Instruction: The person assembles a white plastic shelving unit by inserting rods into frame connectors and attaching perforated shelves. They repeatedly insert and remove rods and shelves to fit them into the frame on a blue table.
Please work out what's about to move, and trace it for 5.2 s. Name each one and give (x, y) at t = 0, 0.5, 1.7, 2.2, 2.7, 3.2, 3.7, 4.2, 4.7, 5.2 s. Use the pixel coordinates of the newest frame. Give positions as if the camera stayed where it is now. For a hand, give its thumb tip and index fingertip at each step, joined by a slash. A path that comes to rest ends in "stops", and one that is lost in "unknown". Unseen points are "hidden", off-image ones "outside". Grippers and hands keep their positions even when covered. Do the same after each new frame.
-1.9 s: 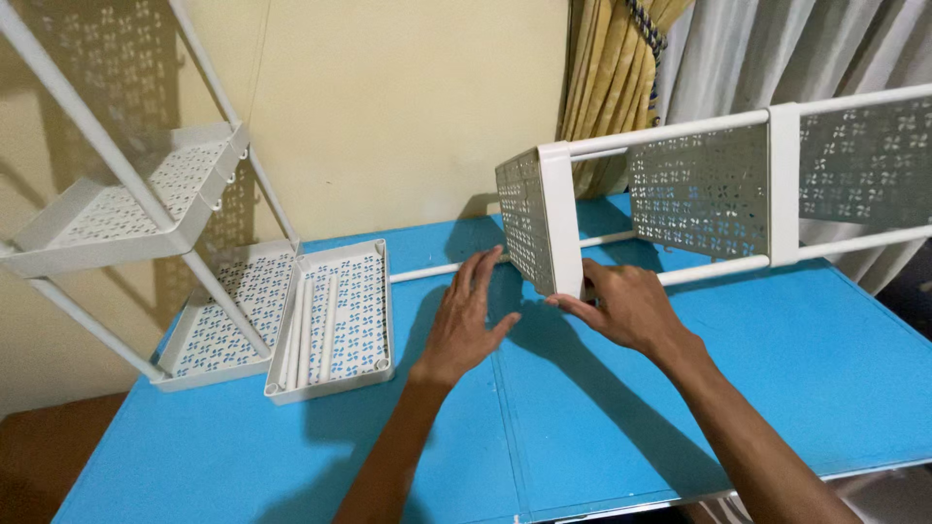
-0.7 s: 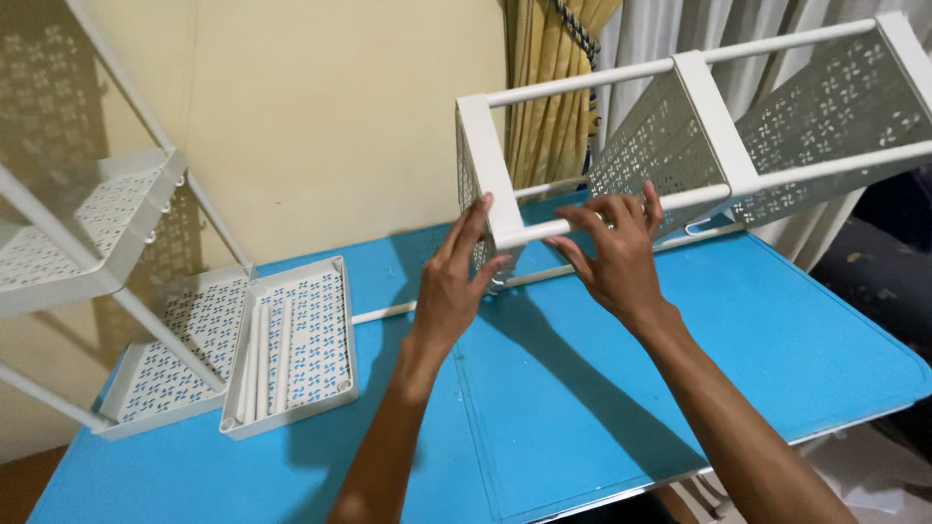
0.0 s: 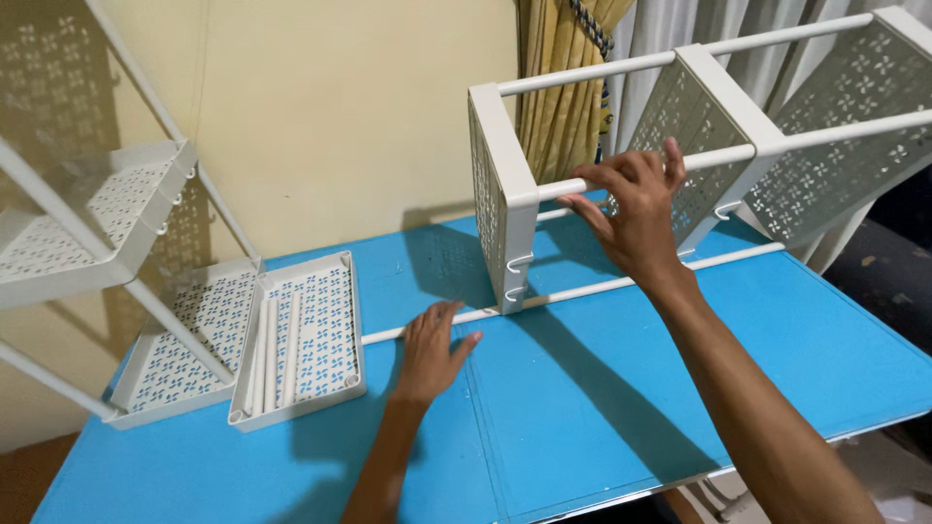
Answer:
white three-tier plastic shelving unit: (699, 157) (699, 158) (666, 182) (666, 182) (670, 186) (678, 180) (676, 180) (673, 177) (673, 169) (665, 192)
white plastic rod: (430, 326) (430, 327) (430, 344) (436, 348) (441, 351) (439, 348) (434, 348) (434, 345) (436, 338) (428, 320)
left hand: (477, 334)/(459, 304) (462, 342)/(453, 315) (452, 347)/(458, 330) (459, 349)/(460, 334) (467, 351)/(465, 336) (466, 344)/(463, 332) (479, 345)/(459, 330) (479, 344)/(459, 331) (482, 335)/(462, 323) (472, 321)/(459, 297)
right hand: (563, 203)/(578, 176) (563, 185)/(576, 152) (542, 270)/(573, 222) (521, 345)/(537, 317) (528, 334)/(539, 315) (530, 331)/(546, 318) (529, 335)/(544, 318) (531, 333)/(548, 312) (538, 318)/(557, 300) (533, 294)/(554, 280)

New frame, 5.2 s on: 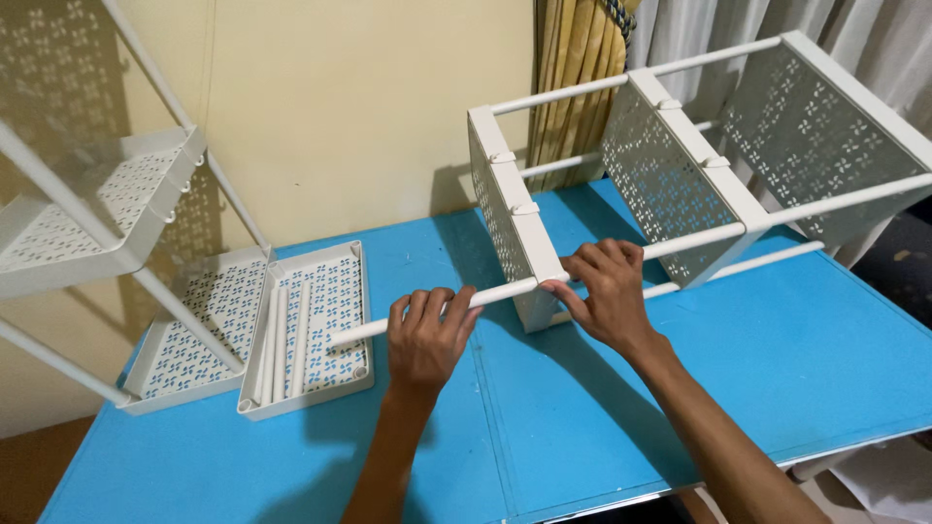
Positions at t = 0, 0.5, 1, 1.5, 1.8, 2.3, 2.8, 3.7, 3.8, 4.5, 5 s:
white three-tier plastic shelving unit: (680, 182) (678, 208) stops
left hand: (479, 313)/(466, 288) (470, 305)/(458, 284) (473, 307)/(448, 293) (476, 303)/(444, 295) (483, 291)/(445, 314) (481, 275)/(437, 312) (485, 296)/(452, 310) (486, 306)/(445, 305) (484, 307)/(446, 309) (481, 257)/(463, 328) (484, 280)/(454, 321)

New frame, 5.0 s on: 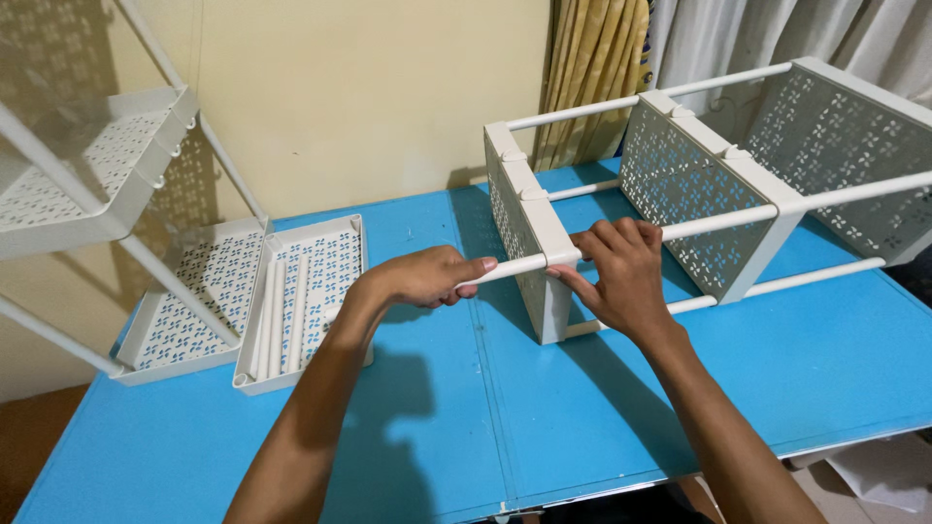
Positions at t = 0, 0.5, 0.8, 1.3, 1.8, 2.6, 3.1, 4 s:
left hand: (493, 260)/(461, 301) (494, 265)/(453, 306) (495, 269)/(459, 303) (493, 284)/(453, 285) (493, 282)/(459, 287) (489, 262)/(453, 302) (488, 274)/(438, 311) (488, 290)/(446, 289)

